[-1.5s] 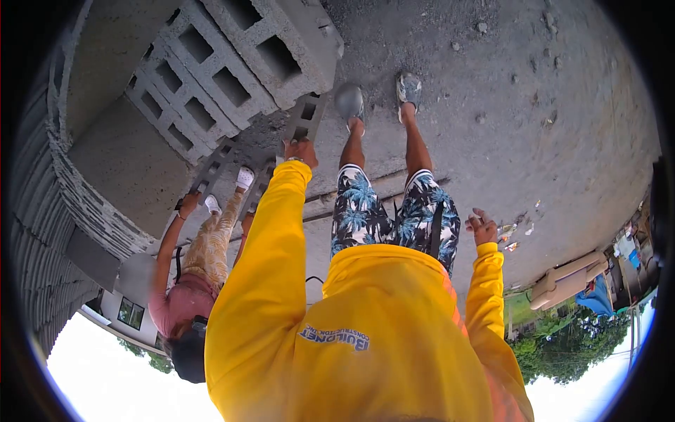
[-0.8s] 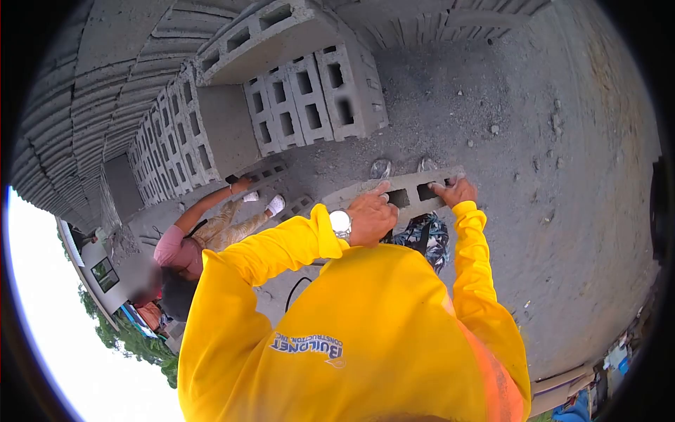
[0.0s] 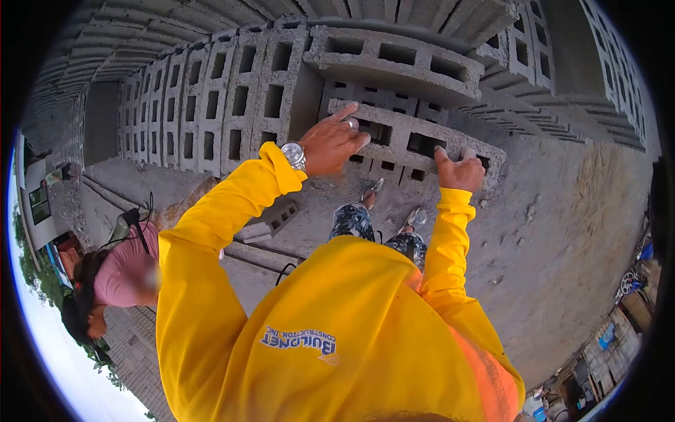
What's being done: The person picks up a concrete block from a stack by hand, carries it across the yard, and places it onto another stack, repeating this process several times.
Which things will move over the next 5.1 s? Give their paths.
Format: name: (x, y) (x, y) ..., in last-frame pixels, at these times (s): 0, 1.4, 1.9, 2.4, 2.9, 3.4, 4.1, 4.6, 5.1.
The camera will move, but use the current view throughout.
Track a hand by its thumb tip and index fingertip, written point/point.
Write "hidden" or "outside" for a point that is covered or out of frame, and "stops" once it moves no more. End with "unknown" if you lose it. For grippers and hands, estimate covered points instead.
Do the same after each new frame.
gray hollow concrete block: (420, 142) (409, 111) (398, 96) (379, 67) stops
gray hollow concrete block: (271, 220) (271, 220) (271, 220) (271, 220) (271, 220) (271, 220) (282, 223) (350, 245) (419, 238)
left hand: (346, 149)/(363, 137) (378, 102)/(360, 100) (375, 92)/(354, 90) (364, 217)/(357, 210) (316, 276)/(308, 275) (286, 235)/(284, 232) (279, 238)/(279, 233) (341, 284)/(346, 274) (390, 273)/(407, 265)
right hand: (443, 150)/(465, 153) (459, 132)/(483, 135) (453, 113)/(471, 122) (457, 272)/(461, 268) (461, 267)/(460, 265) (390, 320)/(394, 318) (378, 296)/(381, 295) (399, 237)/(411, 228) (466, 254)/(475, 251)

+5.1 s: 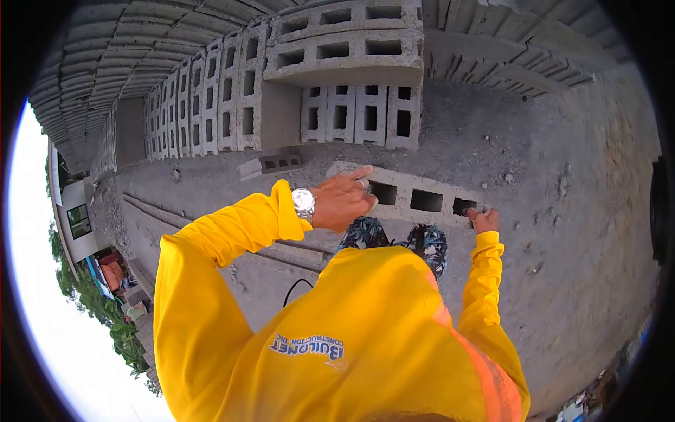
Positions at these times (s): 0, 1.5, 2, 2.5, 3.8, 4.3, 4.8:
gray hollow concrete block: (413, 197) (340, 93) (335, 92) stops
gray hollow concrete block: (271, 166) (271, 166) (271, 166) (271, 166) hidden (288, 180) (362, 214)
left hand: (345, 209)/(366, 201) (318, 90)/(308, 96) (315, 91)/(302, 94) (319, 212)/(312, 209) (266, 186)/(266, 181) (284, 195)/(283, 189) (332, 234)/(345, 221)
right hand: (468, 210)/(483, 208) (411, 99)/(438, 103) (394, 85)/(422, 88) (468, 225)/(468, 230) (357, 303)/(364, 308) (364, 256)/(368, 256) (418, 213)/(436, 213)

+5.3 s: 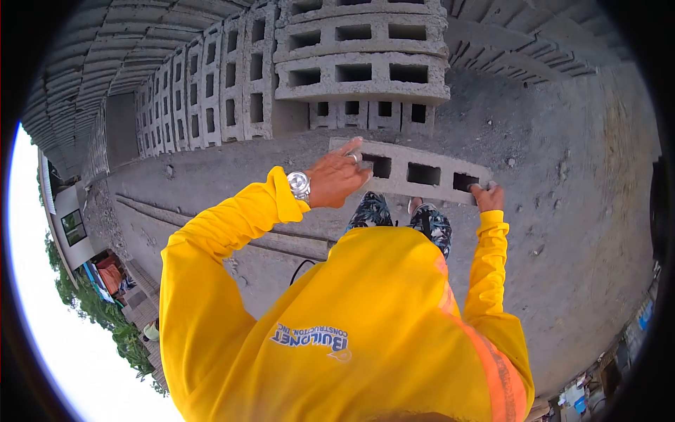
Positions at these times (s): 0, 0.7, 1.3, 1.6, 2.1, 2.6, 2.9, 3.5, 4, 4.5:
gray hollow concrete block: (413, 172) (354, 120) (359, 122) (352, 117) stops
left hand: (344, 181)/(364, 171) (309, 141)/(313, 122) (343, 120)/(329, 122) (333, 115)/(320, 120) (337, 117)/(314, 117) (295, 189)/(301, 189) (310, 206)/(314, 204) (311, 135)/(316, 139) (297, 175)/(307, 169) (291, 136)/(301, 138)
right hand: (473, 185)/(486, 188) (432, 129)/(450, 133) (437, 134)/(462, 134) (427, 124)/(448, 126) (425, 124)/(447, 120) (483, 212)/(488, 209) (467, 229)/(469, 220) (458, 177)/(464, 177) (449, 191)/(452, 193) (471, 70)/(472, 76)

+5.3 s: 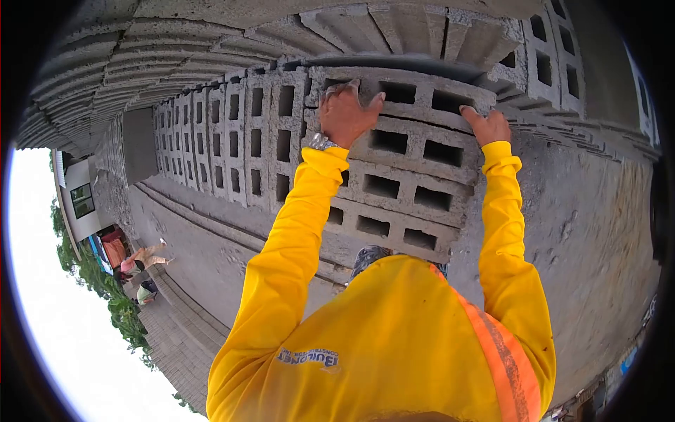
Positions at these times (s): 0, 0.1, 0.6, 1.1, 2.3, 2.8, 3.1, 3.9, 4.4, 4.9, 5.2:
left hand: (378, 98)/(352, 87) (386, 94)/(355, 89) (381, 89)/(358, 90) (380, 88)/(357, 87) (366, 148)/(347, 135) (372, 139)/(346, 133) (373, 136)/(352, 135) (374, 129)/(355, 131) (345, 182)/(332, 174) (366, 181)/(347, 178) (365, 177)/(349, 177)
right hand: (466, 109)/(487, 118) (467, 108)/(487, 118) (467, 109)/(486, 119) (466, 108)/(487, 118) (456, 152)/(485, 156) (455, 157)/(474, 163) (454, 158)/(473, 164) (459, 145)/(476, 154) (458, 192)/(479, 184) (444, 200)/(464, 205) (443, 200)/(460, 208)

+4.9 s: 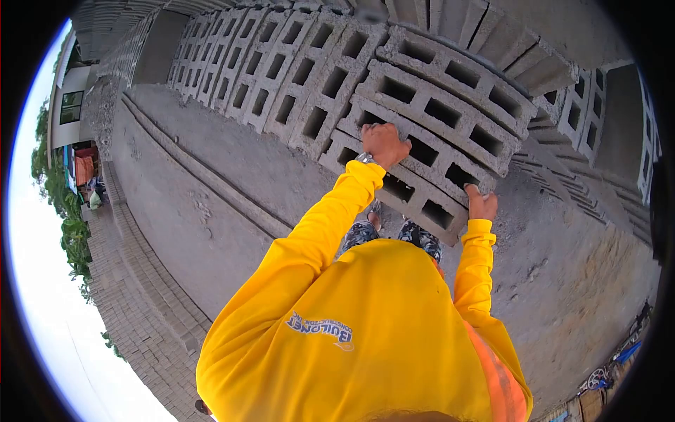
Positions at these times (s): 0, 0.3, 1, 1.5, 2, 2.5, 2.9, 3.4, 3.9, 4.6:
left hand: (409, 141)/(389, 134) (409, 138)/(391, 133) (399, 149)/(382, 135) (386, 180)/(367, 172) (388, 173)/(370, 168) (273, 192)/(275, 177) (259, 254)/(264, 255) (213, 220)/(219, 220) (197, 213)/(202, 215) (190, 166)/(194, 168)
right hand: (470, 185)/(482, 197) (469, 184)/(478, 199) (478, 196)/(487, 200) (444, 219)/(458, 229) (447, 213)/(457, 228) (469, 247)/(467, 250) (370, 259)/(377, 261) (273, 173)/(284, 169) (165, 146)/(170, 142) (318, 60)/(340, 62)

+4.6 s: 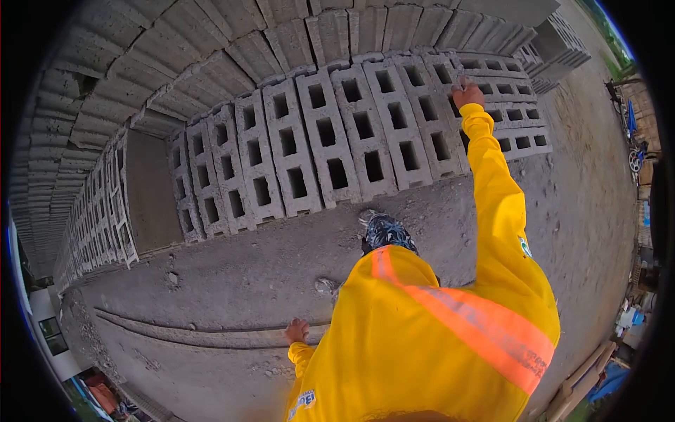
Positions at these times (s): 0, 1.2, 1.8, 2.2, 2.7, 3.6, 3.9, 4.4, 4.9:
left hand: (293, 320)/(298, 319) (323, 321)/(326, 322) (303, 346)/(310, 342) (311, 363)/(313, 363) (258, 371)/(260, 371) (203, 368)/(207, 367) (174, 360)/(179, 359) (167, 364)/(170, 363) (150, 354)/(153, 355)
right hand: (454, 87)/(465, 83) (432, 68)/(440, 54) (260, 205)/(261, 200) (196, 269)/(191, 260) (164, 217)/(165, 208) (209, 291)/(213, 292) (186, 316)/(188, 313) (133, 312)/(135, 310) (113, 320)/(115, 318)

